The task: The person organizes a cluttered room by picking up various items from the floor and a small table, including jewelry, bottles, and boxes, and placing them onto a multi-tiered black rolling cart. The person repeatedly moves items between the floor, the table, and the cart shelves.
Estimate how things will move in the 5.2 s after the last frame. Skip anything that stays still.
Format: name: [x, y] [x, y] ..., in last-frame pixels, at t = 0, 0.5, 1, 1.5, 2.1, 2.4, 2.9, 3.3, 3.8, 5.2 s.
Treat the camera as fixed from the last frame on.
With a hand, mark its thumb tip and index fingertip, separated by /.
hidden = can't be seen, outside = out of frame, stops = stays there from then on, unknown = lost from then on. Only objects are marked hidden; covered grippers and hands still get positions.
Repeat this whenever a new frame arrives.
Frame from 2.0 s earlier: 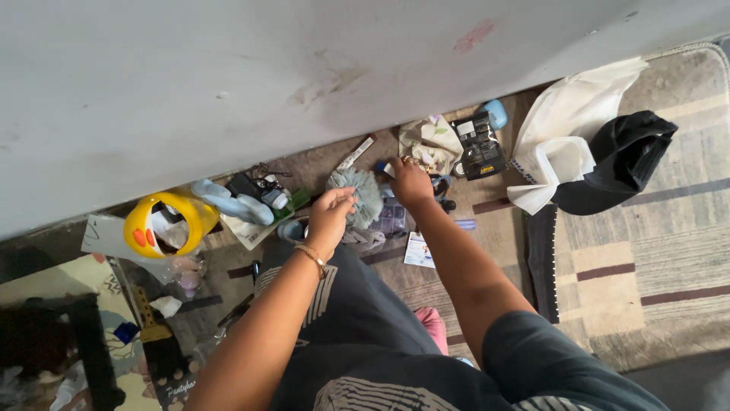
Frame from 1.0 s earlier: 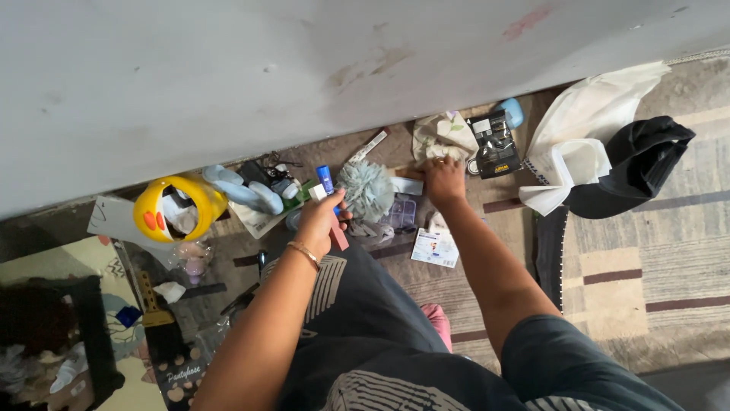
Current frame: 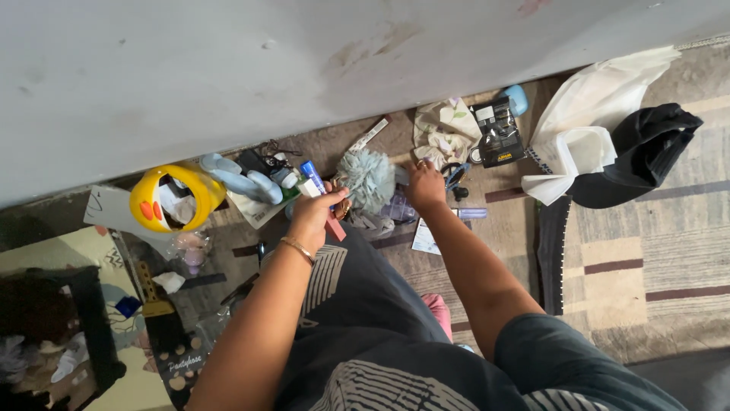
blue lip balm tube: [311, 175] [315, 175] [313, 173] [318, 176] [319, 179] [320, 180] [310, 181] [229, 211] outside hidden
reddish-brown and white lipstick box: [323, 211] [325, 210] [324, 209] [328, 211] [329, 215] [329, 215] [321, 217] [253, 253] outside hidden
gold wristwatch: [340, 205] [342, 205] [343, 204] [347, 208] [348, 211] [349, 212] [342, 211] [279, 243] outside hidden
small metal hair clip: hidden hidden hidden hidden hidden [473, 176] [444, 188] [303, 188] outside hidden
slim white cosmetic box: [403, 175] [416, 142] [416, 142] [416, 142] [416, 142] [416, 142] [416, 142] [416, 142] hidden hidden
left hand: [341, 193]/[330, 187] [344, 192]/[333, 185] [342, 191]/[331, 186] [347, 195]/[336, 187] [347, 198]/[336, 191] [348, 199]/[337, 192] [340, 201]/[328, 194] [276, 232]/[260, 225] outside unknown
right hand: [402, 187]/[410, 164] [436, 169]/[438, 163] [474, 165]/[471, 166] [456, 171]/[464, 177] [472, 174]/[472, 170] [467, 186]/[471, 179] [444, 193]/[443, 191] [319, 195]/[310, 181] outside unknown

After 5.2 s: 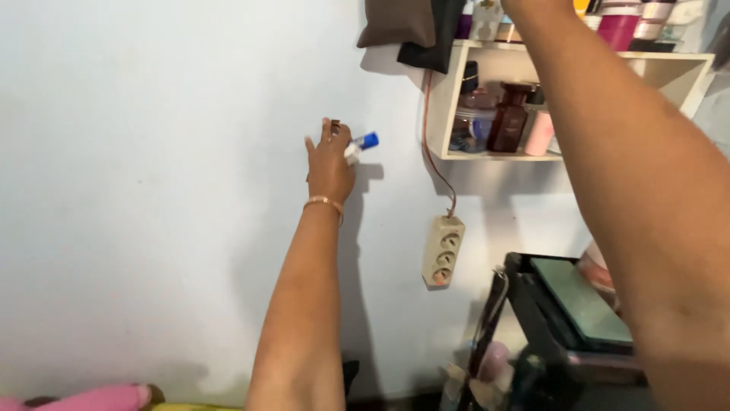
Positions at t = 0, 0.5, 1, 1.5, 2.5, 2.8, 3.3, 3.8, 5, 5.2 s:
blue lip balm tube: [364, 143] [358, 148] [355, 150] [399, 180] outside outside outside outside outside hidden
reddish-brown and white lipstick box: [350, 154] [342, 161] [339, 161] [376, 203] [683, 281] [686, 260] [679, 263] [653, 292] hidden hidden
gold wristwatch: [335, 126] [346, 135] [345, 137] [425, 203] outside [703, 314] [707, 319] hidden hidden hidden
left hand: [343, 161]/[350, 134] [332, 163]/[345, 155] [327, 160]/[342, 157] [410, 211]/[407, 206] [716, 311]/[678, 303] [722, 287]/[699, 292] [714, 291]/[677, 295] [699, 278]/[669, 283] outside outside

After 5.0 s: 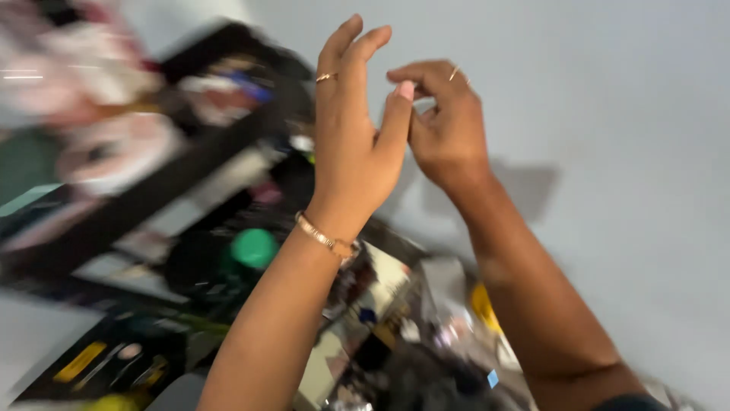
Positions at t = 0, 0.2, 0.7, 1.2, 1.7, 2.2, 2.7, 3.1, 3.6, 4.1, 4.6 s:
maroon and white lip cream box: hidden hidden [595, 297] [588, 304] [588, 317] [536, 309] [534, 308] [549, 313] [543, 306] [540, 306] [534, 303]
black hair tie: hidden hidden [646, 354] [646, 354] [646, 354] [646, 354] [652, 354] [632, 330] [574, 314] [567, 313] [563, 310]
blue hair tie: hidden hidden [646, 353] [646, 353] [646, 353] [646, 353] [652, 350] [641, 327] [611, 326] hidden hidden
cream floral cloth pouch: hidden hidden [671, 324] [671, 324] [671, 324] [671, 324] [687, 328] [699, 314] stops
left hand: [404, 90]/[382, 41] [497, 172]/[492, 146] [555, 311]/[555, 306] [515, 318]/[514, 315] [522, 315]/[522, 312] [546, 299]/[546, 303] [545, 297]/[544, 300] [563, 303]/[561, 306] [563, 309]/[553, 300] [558, 309]/[551, 300] [552, 306]/[545, 297]
right hand: [405, 98]/[399, 76] [477, 192]/[479, 174] [591, 331]/[592, 325] [565, 303]/[573, 295] [586, 327]/[586, 319] [609, 334]/[620, 330] [653, 356]/[657, 355] [643, 339]/[652, 336] [612, 331]/[620, 324] [675, 375]/[680, 364] [597, 359]/[627, 355]

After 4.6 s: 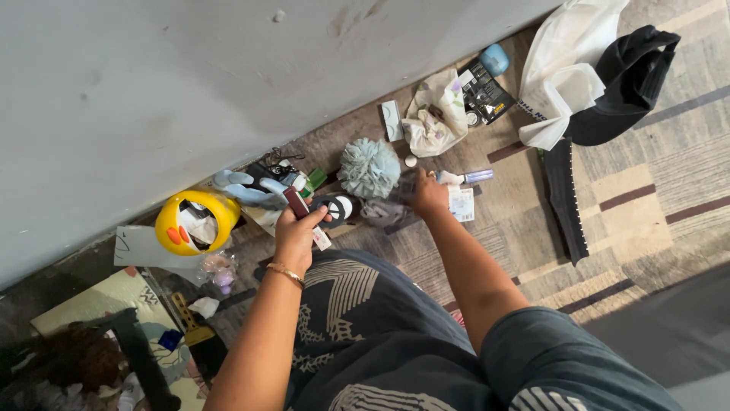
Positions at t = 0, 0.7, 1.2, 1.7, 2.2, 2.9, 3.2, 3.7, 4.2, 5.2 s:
maroon and white lip cream box: [307, 218] [301, 231] [301, 225] [306, 226] [309, 228] [283, 236] [152, 314] hidden hidden hidden
black hair tie: [331, 210] [320, 222] [319, 217] [324, 217] [328, 218] [303, 227] [174, 320] hidden hidden hidden
small round silver-lidded jar: [411, 161] [422, 161] hidden hidden hidden [409, 196] [271, 265] hidden hidden hidden
clear plastic compartment box: [406, 188] [410, 198] [410, 198] [401, 212] [403, 227] [403, 227] [403, 227] hidden hidden hidden
left hand: [323, 209]/[314, 200] [315, 222]/[307, 214] [315, 215]/[306, 208] [319, 215]/[311, 208] [323, 217]/[314, 210] [298, 223]/[289, 216] [175, 300]/[160, 282] unknown
right hand: [402, 197]/[419, 173] [431, 161]/[419, 151] [421, 174]/[423, 166] [417, 196]/[412, 189] [410, 203]/[398, 187] [400, 195]/[401, 196] [265, 273]/[261, 266] unknown

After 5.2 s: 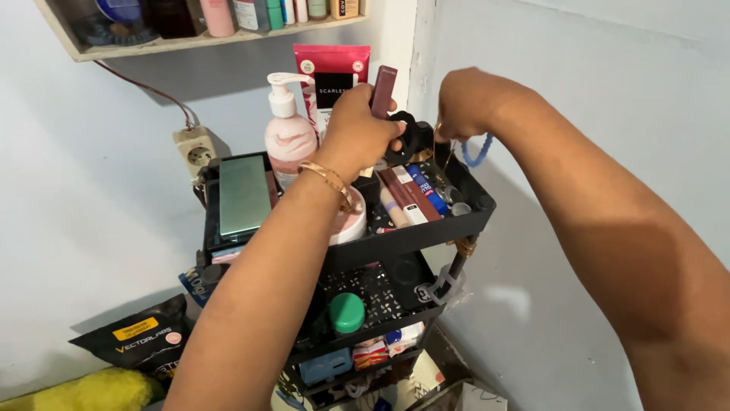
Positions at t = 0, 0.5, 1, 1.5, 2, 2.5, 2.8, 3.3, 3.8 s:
maroon and white lip cream box: [379, 108] [381, 112] [376, 114] [379, 115] [381, 115] [383, 112] [398, 118] [457, 195] [458, 182]
black hair tie: [400, 137] [398, 140] [395, 142] [415, 140] [406, 141] hidden hidden hidden hidden
blue hair tie: [476, 146] [447, 138] [421, 151] hidden hidden hidden hidden hidden hidden
left hand: [401, 125]/[390, 110] [399, 130]/[386, 115] [394, 130]/[381, 113] [401, 130]/[382, 115] [396, 131]/[376, 112] [396, 130]/[379, 112] [417, 134]/[411, 123] [396, 145]/[401, 134] [457, 130]/[455, 116]
right hand: [445, 140]/[467, 135] [442, 114]/[432, 111] [429, 116]/[415, 115] [420, 137]/[419, 130] [417, 146]/[410, 140] [408, 107]/[398, 115] [405, 100]/[410, 106] [435, 165]/[439, 160] [510, 133]/[507, 133]

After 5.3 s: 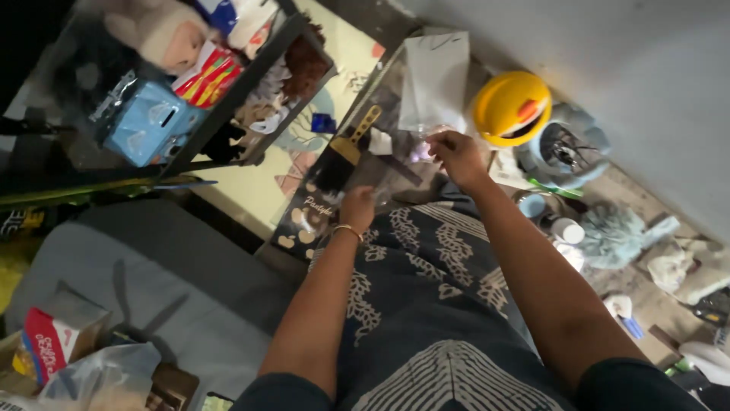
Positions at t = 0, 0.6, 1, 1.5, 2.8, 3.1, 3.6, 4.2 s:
left hand: [370, 193]/[370, 191] [343, 190]/[343, 184] [347, 182]/[347, 177] [357, 174]/[357, 169] unknown
right hand: [435, 146]/[429, 142] [394, 193]/[399, 192] [397, 161]/[399, 153] [454, 188]/[470, 194] unknown

